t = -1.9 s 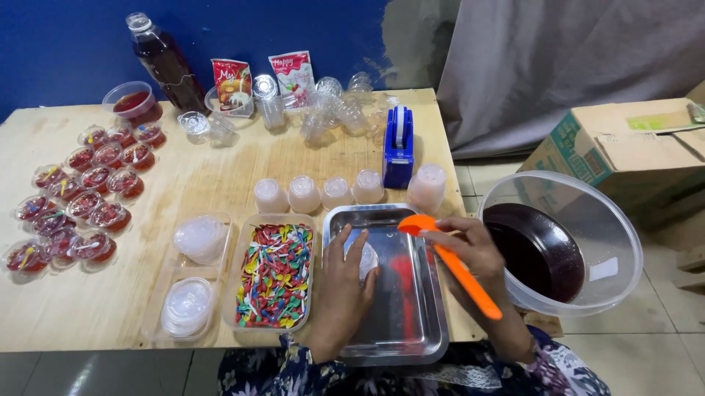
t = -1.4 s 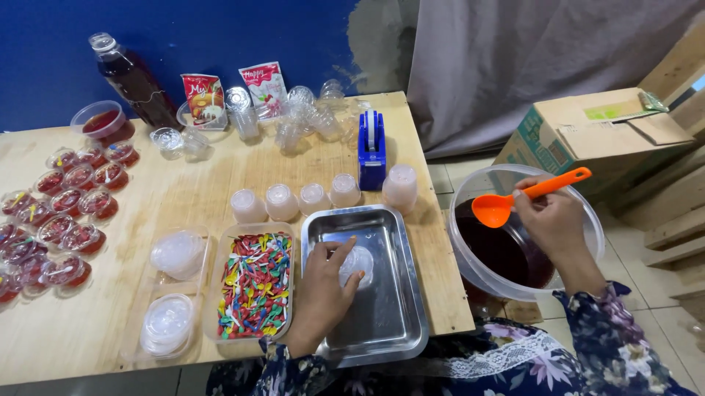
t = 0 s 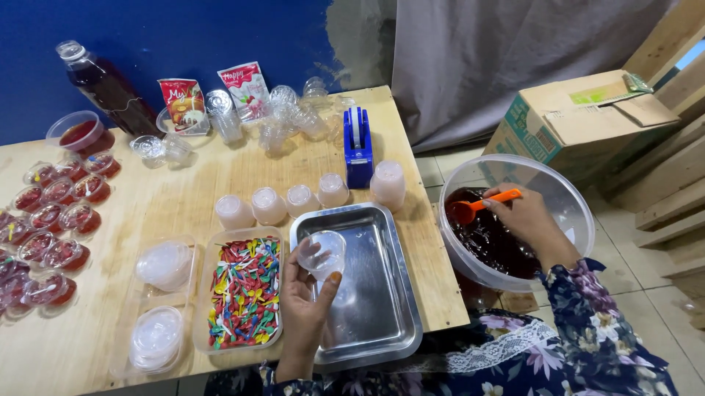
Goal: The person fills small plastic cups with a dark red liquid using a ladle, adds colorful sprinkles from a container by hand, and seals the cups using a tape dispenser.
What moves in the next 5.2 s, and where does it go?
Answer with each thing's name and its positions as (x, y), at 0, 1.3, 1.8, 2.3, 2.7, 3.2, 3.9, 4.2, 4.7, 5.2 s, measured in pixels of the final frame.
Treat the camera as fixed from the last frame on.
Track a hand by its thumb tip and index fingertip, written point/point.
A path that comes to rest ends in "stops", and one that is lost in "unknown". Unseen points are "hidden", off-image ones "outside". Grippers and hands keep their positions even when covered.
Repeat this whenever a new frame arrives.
orange plastic ladle: (481, 205) (499, 213) (474, 218) (503, 209) (479, 225) (503, 200) (478, 208) (508, 202) (478, 223) (503, 202)
small clear plastic cup: (322, 255) (349, 269) stops
left hand: (337, 276)/(307, 241) (363, 291)/(333, 252) stops
right hand: (489, 203)/(484, 203) (497, 207)/(503, 215) (478, 210)/(472, 211) (497, 211)/(511, 224) (475, 217)/(492, 233) (497, 201)/(502, 207) (485, 203)/(480, 204) (505, 203)/(519, 215) (472, 216)/(497, 235) (497, 202)/(501, 206)

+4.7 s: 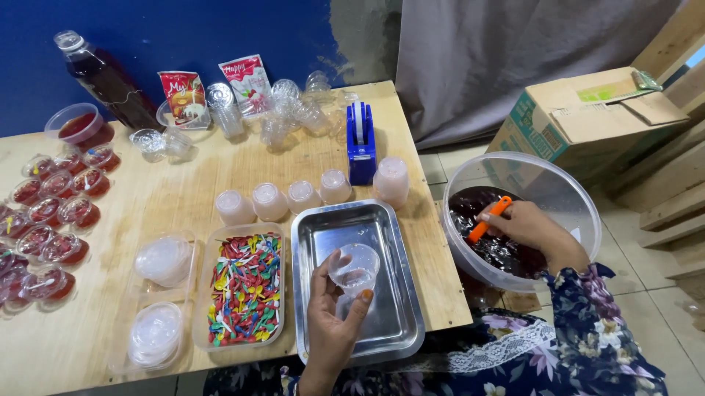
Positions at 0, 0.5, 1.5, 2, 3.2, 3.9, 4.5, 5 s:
orange plastic ladle: (485, 223) (511, 202) (513, 211) (483, 215) (497, 199) (493, 210) (500, 217) (504, 211)
small clear plastic cup: (355, 267) (354, 267) (355, 267) (355, 268) (351, 261) (346, 257) (345, 256) (350, 270)
left hand: (369, 292)/(339, 252) (370, 291)/(339, 252) (370, 292)/(341, 252) (369, 292)/(340, 252) (366, 285)/(337, 246) (363, 280)/(333, 242) (360, 280)/(329, 242) (366, 294)/(334, 256)
right hand: (479, 216)/(503, 236) (504, 202)/(508, 206) (506, 214)/(511, 219) (489, 209)/(481, 207) (504, 200)/(498, 195) (497, 211)/(490, 208) (495, 202)/(516, 232) (523, 188)/(509, 204)

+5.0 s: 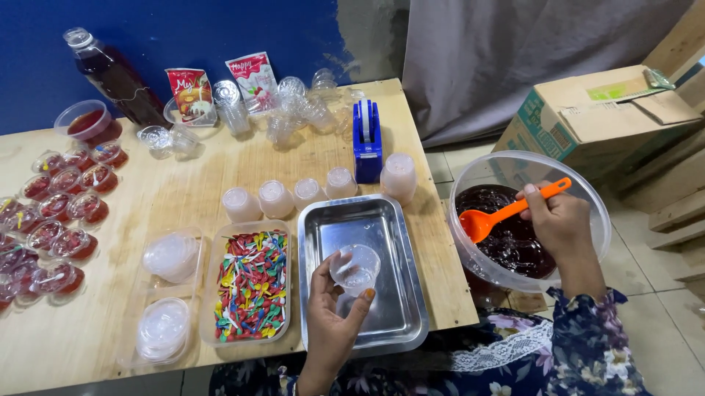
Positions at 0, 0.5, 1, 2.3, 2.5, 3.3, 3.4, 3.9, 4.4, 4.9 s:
orange plastic ladle: (510, 210) (502, 210) (508, 216) (503, 232) (463, 251) (468, 254) (494, 242) (505, 224) (503, 230) (542, 229)
left hand: (371, 292)/(338, 254) (369, 294)/(336, 252) (371, 290)/(339, 251) (379, 276)/(336, 231) stops
right hand: (530, 187)/(515, 204) (515, 212)/(513, 204) (524, 213)/(519, 216) (562, 232)/(542, 237) (510, 258)/(496, 260) (523, 264)/(507, 265) (551, 257)/(536, 257) (518, 232)/(518, 224) (518, 231)/(514, 230) (592, 234)/(582, 239)

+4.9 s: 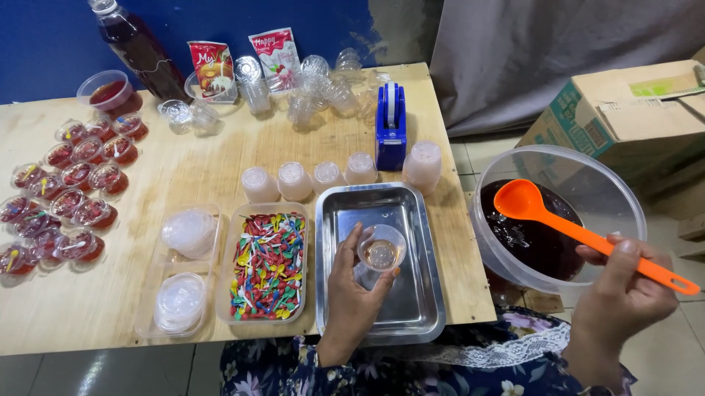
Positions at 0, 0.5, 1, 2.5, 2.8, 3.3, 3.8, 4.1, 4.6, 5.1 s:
orange plastic ladle: (573, 230) (482, 259) (469, 263) (567, 228) (564, 233) (475, 262) (452, 274) (527, 237) (524, 224) (539, 229)
right hand: (628, 239)/(616, 244) (531, 284)/(521, 275) (523, 294)/(510, 285) (613, 233)/(601, 232) (644, 251)/(617, 251) (529, 290)/(511, 277) (499, 307)/(484, 294) (587, 264)/(572, 255) (538, 233)/(536, 226) (564, 230)/(563, 228)

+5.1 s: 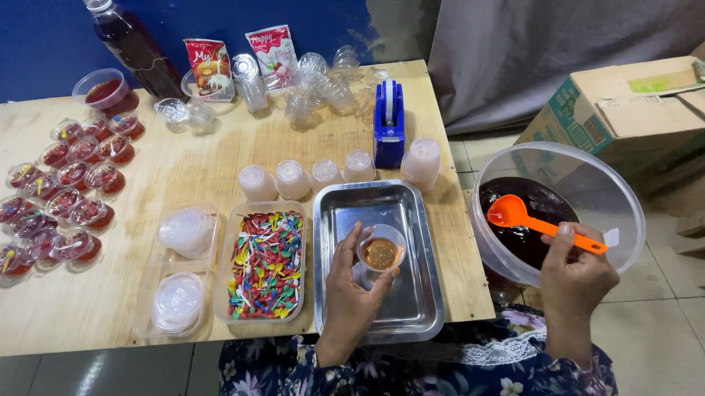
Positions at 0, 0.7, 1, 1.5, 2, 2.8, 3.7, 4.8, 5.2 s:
orange plastic ladle: (540, 225) (522, 242) (461, 261) (478, 255) (552, 224) (558, 229) (461, 264) (527, 227) (541, 230)
right hand: (564, 227)/(563, 225) (589, 258)/(567, 264) (505, 297)/(493, 283) (533, 279)/(520, 271) (577, 235)/(580, 230) (591, 235)/(592, 233) (506, 308)/(497, 290) (538, 235)/(539, 229) (567, 232)/(567, 230)

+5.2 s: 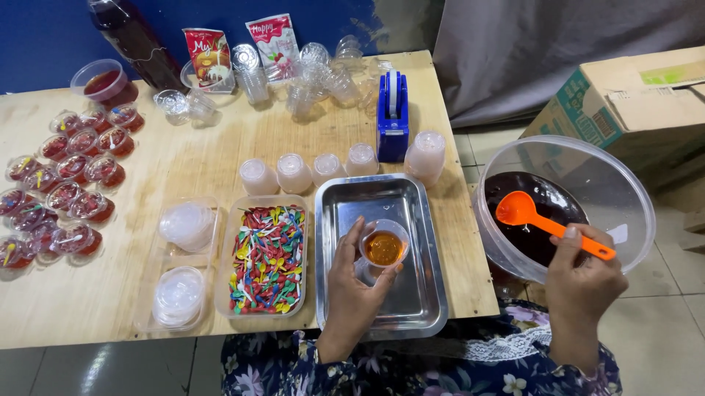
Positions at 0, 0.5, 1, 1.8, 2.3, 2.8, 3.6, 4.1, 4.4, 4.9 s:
orange plastic ladle: (548, 225) (561, 233) (449, 276) (546, 221) (542, 229) (575, 231) (466, 268) (566, 224) (537, 225) (563, 229)
right hand: (574, 228)/(574, 225) (641, 257)/(618, 254) (487, 330)/(477, 309) (565, 233)/(565, 229) (562, 233)/(560, 234) (649, 248)/(630, 249) (517, 295)/(508, 288) (600, 239)/(595, 236) (553, 234)/(552, 231) (603, 233)/(599, 234)

